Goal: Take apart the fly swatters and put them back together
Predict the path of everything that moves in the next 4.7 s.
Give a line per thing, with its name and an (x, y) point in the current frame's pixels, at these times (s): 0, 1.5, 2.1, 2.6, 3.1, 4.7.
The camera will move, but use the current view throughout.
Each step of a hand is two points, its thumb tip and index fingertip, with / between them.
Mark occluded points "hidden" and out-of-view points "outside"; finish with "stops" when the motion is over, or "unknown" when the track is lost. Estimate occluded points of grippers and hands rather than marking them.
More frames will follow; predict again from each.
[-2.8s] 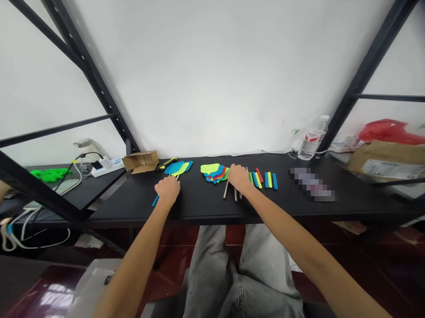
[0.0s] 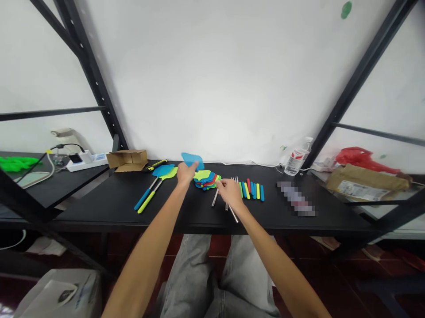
blue swatter head: (193, 160) (206, 173) (206, 173) (206, 173) (206, 173) hidden
yellow swatter head: (171, 173) (259, 158) (281, 166) (273, 166) (199, 154) (209, 171)
blue swatter head: (163, 170) (163, 170) (163, 170) (163, 170) (163, 170) (291, 158)
metal rod: (157, 185) (254, 171) (288, 200) (287, 204) (248, 214) hidden
metal rod: (154, 183) (154, 183) (154, 183) (154, 183) (154, 183) (271, 182)
blue handle grip: (142, 199) (142, 199) (142, 199) (142, 199) (142, 199) (245, 209)
right hand: (218, 181)/(219, 191) (254, 163)/(252, 172) (280, 179)/(276, 181) (276, 178)/(272, 184) (234, 184)/(231, 192) (277, 166)/(272, 176)

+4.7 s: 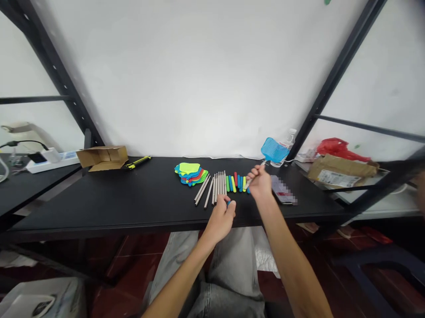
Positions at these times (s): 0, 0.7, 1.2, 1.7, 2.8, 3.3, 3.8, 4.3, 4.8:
yellow swatter head: (189, 167) (189, 167) (189, 167) (189, 167) (190, 164) (183, 166) (180, 168) stops
blue swatter head: (274, 150) (267, 163) (232, 154) hidden (179, 168) (171, 171) (162, 174) stops
metal rod: (256, 175) (268, 199) (246, 195) (214, 193) hidden hidden hidden hidden hidden
blue handle grip: (228, 203) (249, 195) (262, 190) (262, 190) hidden hidden hidden hidden hidden
stack of colorful swatter heads: (193, 178) (193, 178) (193, 178) (193, 178) (197, 173) (190, 175) (183, 178) (178, 180) (179, 182)
bunch of metal rods: (218, 186) (218, 186) (218, 186) (218, 186) (218, 186) (218, 186) (218, 186) (218, 186) (209, 182)
bunch of colorful handle grips: (236, 183) (236, 183) (236, 183) (236, 183) (235, 183) (231, 180) (229, 178) (230, 178) (238, 179)
left hand: (232, 199)/(231, 199) (261, 182)/(258, 176) (235, 162)/(235, 168) unknown
right hand: (260, 159)/(256, 169) (267, 176)/(265, 181) (239, 170)/(234, 175) (213, 177)/(211, 181) (242, 181)/(245, 175) (229, 181)/(227, 173) (222, 179)/(220, 171) (223, 177)/(220, 170) (213, 178)/(211, 177)

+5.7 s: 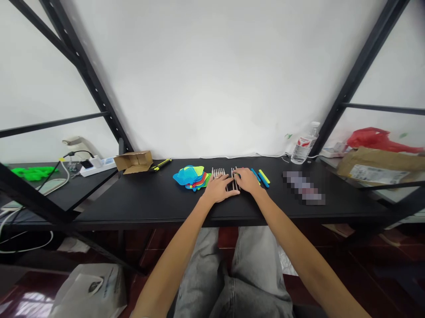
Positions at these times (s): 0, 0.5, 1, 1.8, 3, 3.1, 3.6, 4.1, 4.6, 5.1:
bunch of colorful handle grips: (260, 178) (259, 178) (257, 178) (255, 177) (248, 176) (247, 176) (245, 177) (243, 177) stops
right hand: (236, 175)/(232, 172) (238, 174)/(234, 171) (240, 174)/(237, 168) (235, 174)/(231, 166) (260, 166)/(267, 165) (260, 166)/(265, 165) (241, 176)/(246, 170) (238, 177)/(244, 170) (240, 176)/(243, 168) (235, 176)/(235, 171)

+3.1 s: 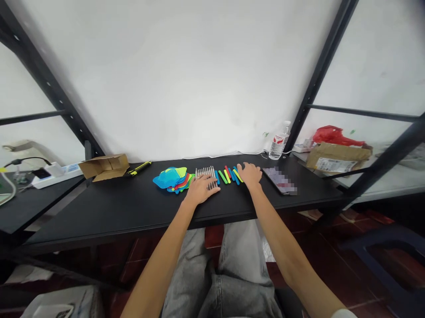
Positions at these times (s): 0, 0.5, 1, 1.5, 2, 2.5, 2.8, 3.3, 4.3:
right hand: (242, 164)/(246, 163) (224, 175)/(229, 169) (222, 176)/(228, 169) (223, 175)/(226, 167) (219, 175)/(219, 170) (217, 175)/(218, 170) (217, 178)/(217, 168) (220, 173)/(220, 168) (219, 179)/(219, 170)

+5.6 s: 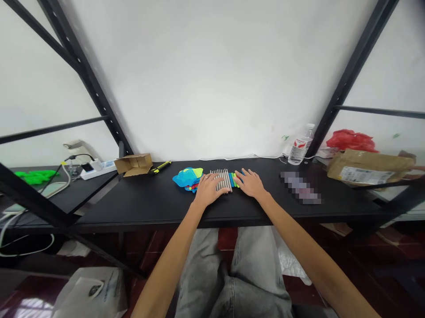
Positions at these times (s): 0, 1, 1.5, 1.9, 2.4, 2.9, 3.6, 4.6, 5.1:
stack of colorful swatter heads: (193, 185) (199, 182) stops
left hand: (229, 189)/(224, 180) (194, 184)/(193, 174) (196, 186)/(195, 177) (196, 187)/(195, 177) (196, 186)/(194, 176) (204, 181)/(201, 182) (212, 184)/(207, 192) stops
right hand: (235, 178)/(236, 171) (246, 170)/(243, 168) (241, 176)/(240, 172) (240, 177)/(240, 172) (241, 176)/(240, 171) (249, 170)/(246, 171) (248, 176)/(247, 175) stops

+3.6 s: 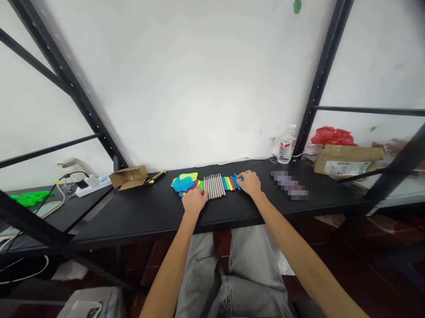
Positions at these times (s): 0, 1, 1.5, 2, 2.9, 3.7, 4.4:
blue handle grip: (237, 181) (238, 181) (237, 181) (237, 173) (224, 180) (225, 179) (221, 180)
metal rod: hidden hidden hidden (206, 190) (197, 181) stops
left hand: (206, 190)/(202, 198) (204, 192)/(202, 199) (204, 193)/(202, 198) (204, 193)/(200, 198) (203, 180)/(203, 181) stops
right hand: (240, 179)/(239, 179) (239, 179)/(241, 181) (240, 179)/(241, 181) (241, 176)/(242, 176) (230, 180)/(226, 178) (230, 178)/(227, 178) (226, 183)/(225, 179)

